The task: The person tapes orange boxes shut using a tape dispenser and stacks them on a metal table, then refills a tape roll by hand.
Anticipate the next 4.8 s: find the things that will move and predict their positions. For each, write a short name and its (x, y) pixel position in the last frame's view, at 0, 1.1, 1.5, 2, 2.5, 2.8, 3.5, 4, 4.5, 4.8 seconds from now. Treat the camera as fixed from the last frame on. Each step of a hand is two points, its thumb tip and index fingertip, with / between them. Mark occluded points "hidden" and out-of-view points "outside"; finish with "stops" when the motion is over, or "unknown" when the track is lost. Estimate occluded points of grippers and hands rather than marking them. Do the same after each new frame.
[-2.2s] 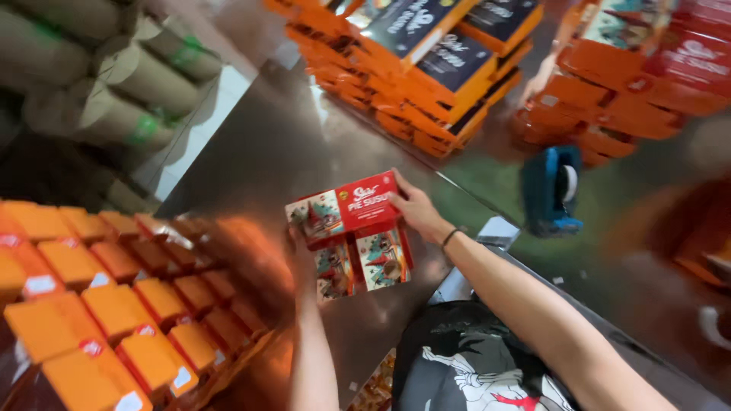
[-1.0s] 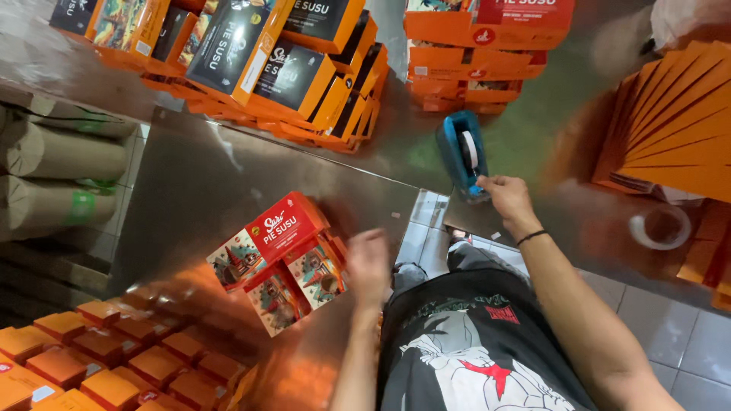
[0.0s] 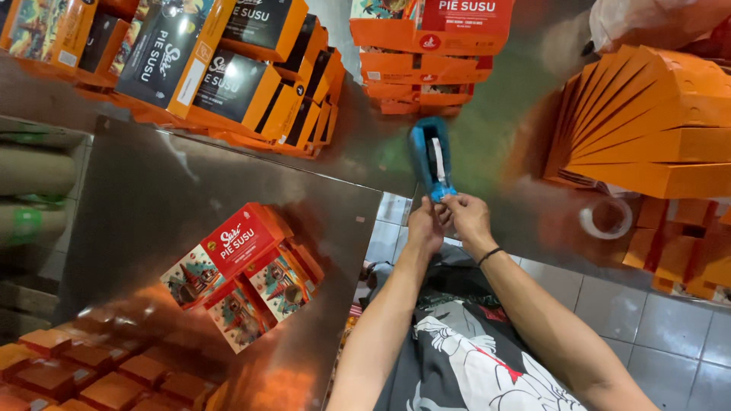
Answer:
red and orange Pie Susu box: hidden hidden outside outside (388, 156) (359, 221) (349, 209) (362, 204) (372, 199) (360, 199)
left hand: (427, 196)/(446, 199) (428, 207)/(434, 213) (385, 158)/(378, 147) outside (377, 222)/(385, 178) (352, 265)/(348, 230) (343, 241)/(346, 229) (360, 230)/(361, 227) (361, 226)/(363, 222) (358, 231)/(357, 223)
right hand: (447, 203)/(448, 205) (469, 215)/(467, 207) (470, 190)/(482, 155) (459, 194)/(468, 163) (421, 195)/(441, 117) (365, 247)/(393, 181) (385, 219)/(381, 209) (359, 222)/(377, 218) (367, 215)/(377, 217) (355, 210)/(360, 210)

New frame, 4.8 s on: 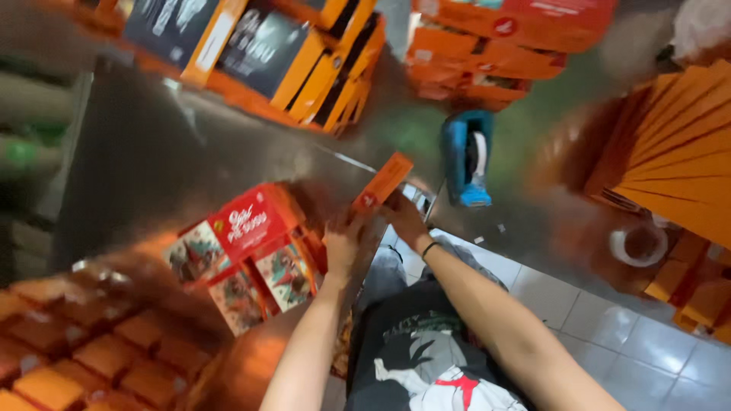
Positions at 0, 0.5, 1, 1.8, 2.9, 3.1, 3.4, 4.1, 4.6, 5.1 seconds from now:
red and orange Pie Susu box: (376, 192) (372, 190) (369, 210) stops
thin used-up white tape roll: (479, 154) (478, 144) (494, 223) (661, 316) (622, 296) (631, 303) (622, 342) (605, 351) (593, 358) (593, 358)
black plastic tape spool hub: (472, 154) (471, 144) (491, 231) (636, 319) (594, 292) (592, 282) (551, 265) (567, 257) (687, 289) (704, 328)
full roll of clear tape: (638, 242) (638, 242) (638, 242) (638, 242) (638, 242) (638, 242) (638, 242) (580, 243) (606, 247) (624, 282)
left hand: (375, 233)/(374, 224) (381, 242)/(373, 213) (473, 239)/(465, 211) (622, 284)/(602, 299) (598, 298)/(560, 262) (609, 305)/(572, 267) (546, 277)/(550, 247) (555, 236)/(560, 235) (664, 272)/(655, 256) outside/(705, 278)
right hand: (372, 206)/(376, 206) (457, 167)/(482, 156) (497, 225)/(496, 208) (657, 336)/(626, 328) (608, 310)/(606, 311) (601, 312)/(600, 309) (615, 336)/(618, 333) (607, 263)/(604, 263) (651, 297)/(653, 275) (646, 341)/(677, 295)

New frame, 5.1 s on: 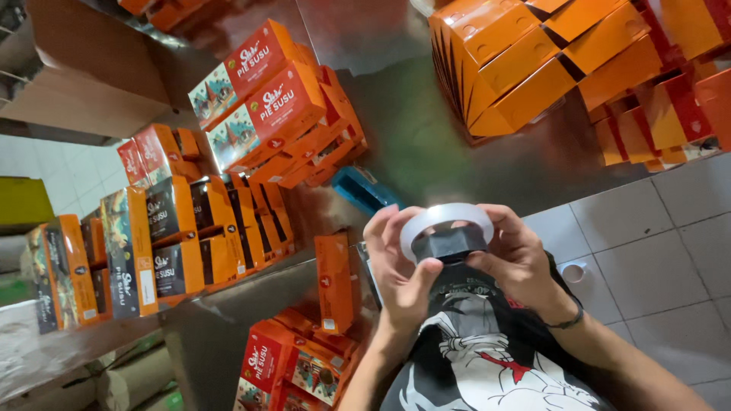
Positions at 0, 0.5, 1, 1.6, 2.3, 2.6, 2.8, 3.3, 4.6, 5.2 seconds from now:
black plastic tape spool hub: (448, 243) (443, 249) (445, 266) (435, 267) (423, 270) (425, 267) (427, 271) (423, 281) (450, 317) (433, 285)
full roll of clear tape: (447, 229) (435, 239) (437, 257) (427, 260) (406, 268) (409, 266) (412, 269) (418, 275) (442, 308) (429, 277)
left hand: (437, 268)/(407, 219) (425, 277)/(418, 249) (433, 278)/(431, 265) (410, 273)/(416, 271) (393, 277)/(403, 239) (412, 292)/(408, 244) (417, 281)/(408, 246) (401, 291)/(409, 248) (440, 319)/(445, 313) (404, 293)/(417, 271)
right hand: (469, 266)/(472, 216) (482, 248)/(459, 231) (465, 266)/(462, 255) (461, 269)/(458, 233) (422, 298)/(425, 241) (423, 301)/(428, 239) (428, 302)/(427, 241) (434, 292)/(434, 233) (453, 328)/(449, 307) (454, 291)/(452, 267)

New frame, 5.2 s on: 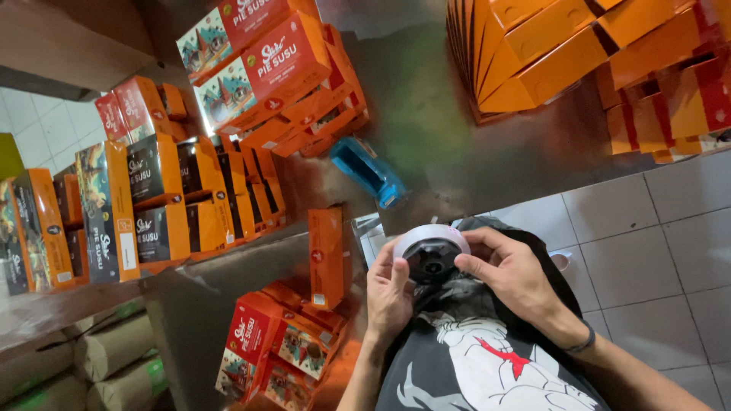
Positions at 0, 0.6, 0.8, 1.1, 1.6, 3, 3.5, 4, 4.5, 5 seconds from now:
black plastic tape spool hub: (432, 261) (418, 254) (405, 256) (403, 263) (413, 270) (416, 257) (415, 248) (419, 249) (410, 246) (407, 253)
full roll of clear tape: (432, 252) (419, 259) (405, 263) (404, 273) (414, 280) (419, 266) (428, 244) (430, 246) (420, 241) (415, 249)
left hand: (403, 268)/(416, 247) (389, 282)/(392, 258) (377, 288)/(372, 268) (385, 270)/(373, 267) (388, 285)/(374, 290) (395, 296)/(381, 261) (415, 295)/(415, 263) (426, 297)/(419, 274) (420, 284)/(414, 244) (410, 270)/(412, 247)
right hand: (454, 269)/(452, 245) (451, 270)/(448, 241) (447, 275)/(446, 242) (455, 269)/(449, 259) (452, 294)/(454, 278) (463, 262)/(449, 248) (449, 231)/(417, 211) (445, 246)/(416, 202) (433, 230)/(407, 234) (437, 248)/(411, 229)

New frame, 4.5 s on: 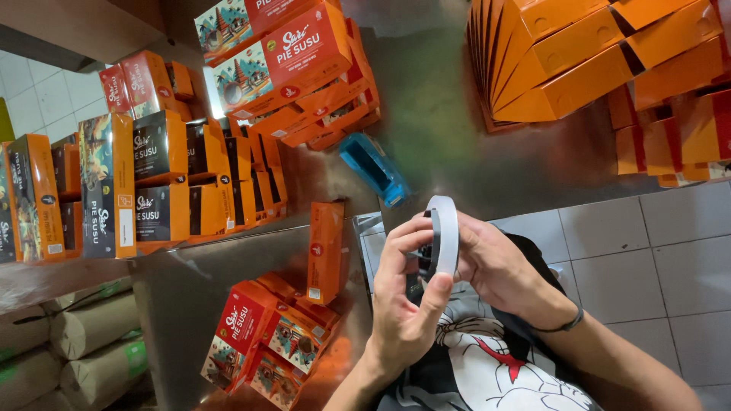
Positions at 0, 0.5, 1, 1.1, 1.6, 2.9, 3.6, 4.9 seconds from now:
black plastic tape spool hub: (429, 245) (429, 251) (428, 299) (431, 307) (436, 321) (401, 274) (413, 273) (407, 259)
full roll of clear tape: (441, 241) (438, 248) (436, 301) (438, 310) (444, 324) (403, 273) (414, 272) (409, 258)
left hand: (444, 283)/(437, 243) (433, 269)/(432, 246) (458, 321)/(444, 295) (458, 331)/(446, 305) (461, 351)/(451, 326) (446, 291)/(420, 278) (458, 301)/(435, 279) (452, 285)/(426, 262)
right hand: (452, 231)/(422, 234) (460, 249)/(435, 228) (470, 318)/(446, 290) (475, 327)/(454, 303) (487, 326)/(466, 319) (448, 283)/(446, 276) (464, 275)/(465, 282) (461, 249)/(462, 254)

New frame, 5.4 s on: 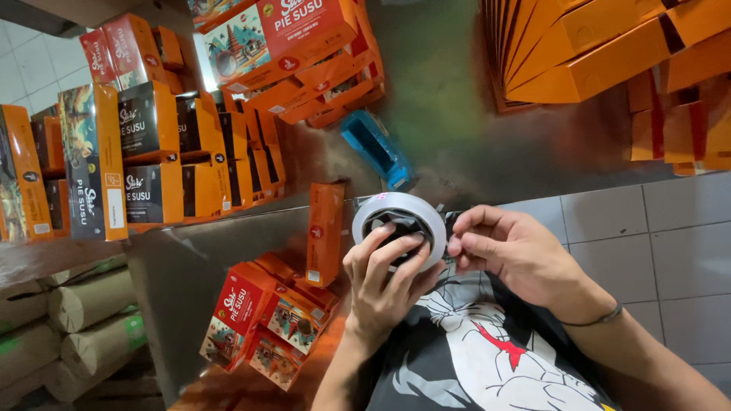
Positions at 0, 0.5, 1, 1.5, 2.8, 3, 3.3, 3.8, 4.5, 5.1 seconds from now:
red and orange Pie Susu box: (326, 234) (326, 234) (326, 234) (326, 234) (326, 234) (326, 233) (325, 230) (309, 234) (332, 262) (328, 261)
black plastic tape spool hub: (399, 237) (393, 238) (385, 156) (367, 157) stops
full roll of clear tape: (399, 233) (395, 233) (388, 153) (369, 152) stops
left hand: (441, 268)/(430, 254) (430, 271)/(426, 263) (372, 273)/(361, 257) (338, 320)/(327, 309) (330, 298)/(322, 284) (329, 275)/(314, 267) (329, 244)/(305, 237) (315, 261)/(274, 261) (323, 287)/(313, 285) (315, 287)/(301, 285)
right hand: (463, 243)/(454, 241) (443, 251)/(447, 265) (405, 169)/(412, 175) (385, 165)/(396, 167) (409, 196)/(415, 198) (411, 201)/(415, 205) (408, 203)/(412, 204) (362, 239)/(358, 201) (328, 272)/(334, 270) (331, 254)/(344, 257)

